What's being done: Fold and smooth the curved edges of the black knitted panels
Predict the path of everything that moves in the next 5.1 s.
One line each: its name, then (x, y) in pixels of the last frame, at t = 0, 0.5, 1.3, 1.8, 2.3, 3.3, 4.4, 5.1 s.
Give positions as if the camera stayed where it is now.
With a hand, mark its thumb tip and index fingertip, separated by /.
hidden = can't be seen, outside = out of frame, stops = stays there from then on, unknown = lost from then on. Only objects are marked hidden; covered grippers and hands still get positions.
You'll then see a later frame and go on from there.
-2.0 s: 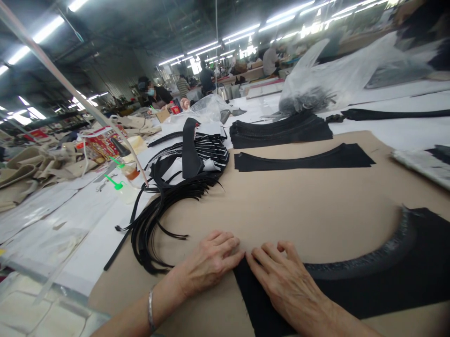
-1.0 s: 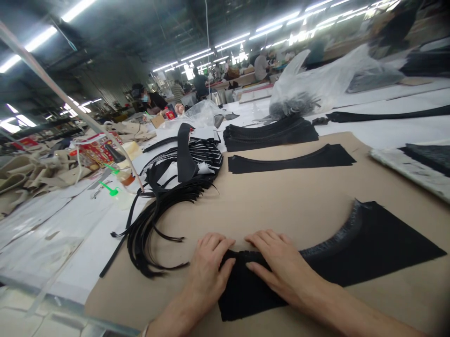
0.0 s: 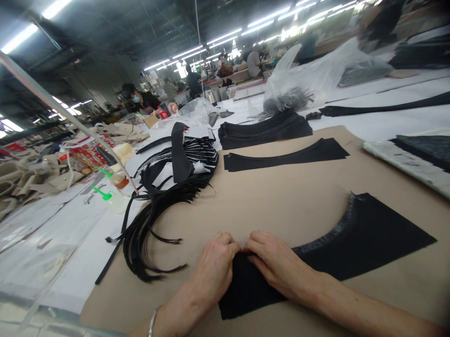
black curved knitted panel: (322, 259) (323, 259) (322, 260) (321, 261) (323, 262) (314, 259) (300, 270) (299, 274)
left hand: (230, 251)/(244, 259) (230, 255)/(244, 259) (232, 270)/(245, 257) (221, 264)/(236, 251) (221, 270)/(235, 253) (239, 258)/(256, 256) (257, 268)/(263, 256) (257, 266)/(272, 262)
right hand: (253, 255)/(247, 261) (253, 260)/(250, 257) (254, 260)/(250, 267) (255, 262)/(241, 260) (254, 263)/(242, 262) (262, 259)/(260, 258) (274, 263)/(268, 256) (284, 263)/(276, 263)

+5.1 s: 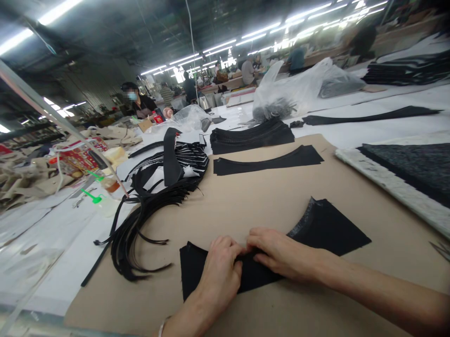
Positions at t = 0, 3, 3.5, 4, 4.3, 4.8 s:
black curved knitted panel: (271, 267) hidden hidden (253, 269) (264, 277) (268, 276)

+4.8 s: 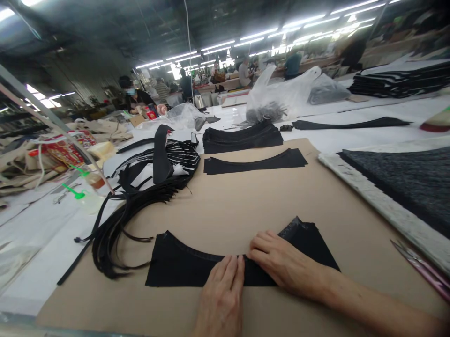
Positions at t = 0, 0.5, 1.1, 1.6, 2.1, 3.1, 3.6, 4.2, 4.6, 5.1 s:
black curved knitted panel: (247, 271) (250, 273) (245, 270) (244, 273) (242, 277) (240, 278) (244, 279) stops
left hand: (232, 282)/(245, 259) (241, 268)/(253, 256) (251, 261)/(269, 257) (252, 276)/(263, 259) (263, 266)/(281, 263) (277, 262)/(287, 251) (281, 262)/(299, 259) (286, 273)/(300, 260) (283, 263)/(298, 248) (287, 270)/(302, 252)
right hand: (257, 260)/(254, 267) (265, 263)/(261, 261) (277, 255)/(273, 259) (285, 264)/(278, 250) (290, 260)/(284, 261) (302, 258)/(296, 252) (305, 255)/(301, 255) (310, 253)/(307, 255) (309, 254)/(302, 247) (317, 250)/(309, 253)

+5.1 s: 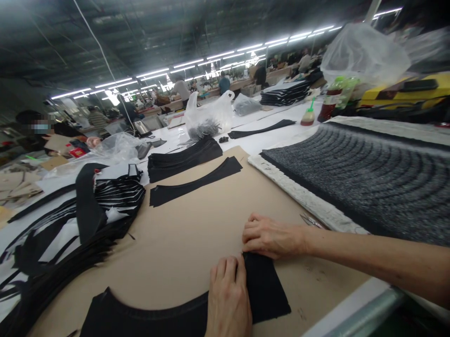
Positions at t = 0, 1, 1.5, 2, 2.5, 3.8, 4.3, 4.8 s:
black curved knitted panel: (193, 318) (198, 311) (201, 307) (203, 306) (189, 321) outside outside outside
left hand: (237, 282)/(244, 256) (243, 280)/(248, 252) (242, 277)/(249, 250) (244, 275)/(250, 249) (239, 281)/(247, 260) (226, 290)/(231, 263) (212, 319)/(222, 287) (216, 319)/(219, 289)
right hand: (251, 251)/(248, 256) (254, 247)/(250, 251) (260, 245)/(250, 251) (267, 235)/(251, 240) (268, 244)/(249, 247) (257, 255)/(241, 240) (237, 294)/(220, 286) (234, 297)/(220, 287)

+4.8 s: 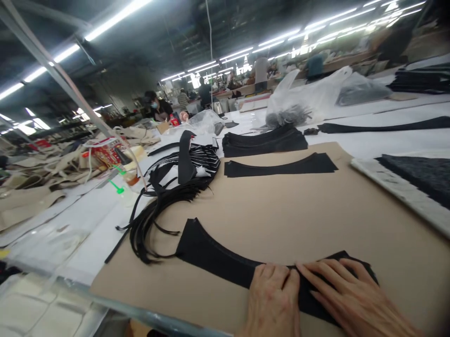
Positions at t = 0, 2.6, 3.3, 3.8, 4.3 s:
black curved knitted panel: (257, 276) (261, 219) (264, 171) (274, 171) (274, 171)
left hand: (295, 293)/(303, 272) (218, 206)/(225, 205) (251, 162)/(254, 158) unknown
right hand: (319, 289)/(299, 271) (313, 216)/(302, 213) (292, 165)/(286, 163) (347, 197)/(334, 190) unknown

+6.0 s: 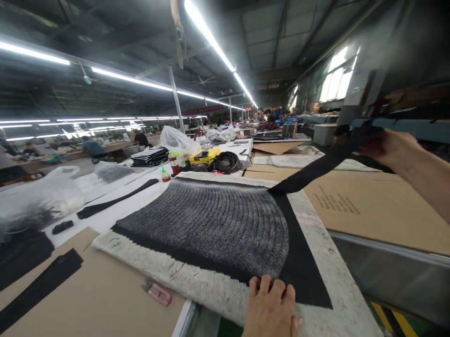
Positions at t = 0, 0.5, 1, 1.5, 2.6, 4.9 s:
black curved knitted panel: (325, 165) (259, 195) (72, 281) hidden hidden hidden

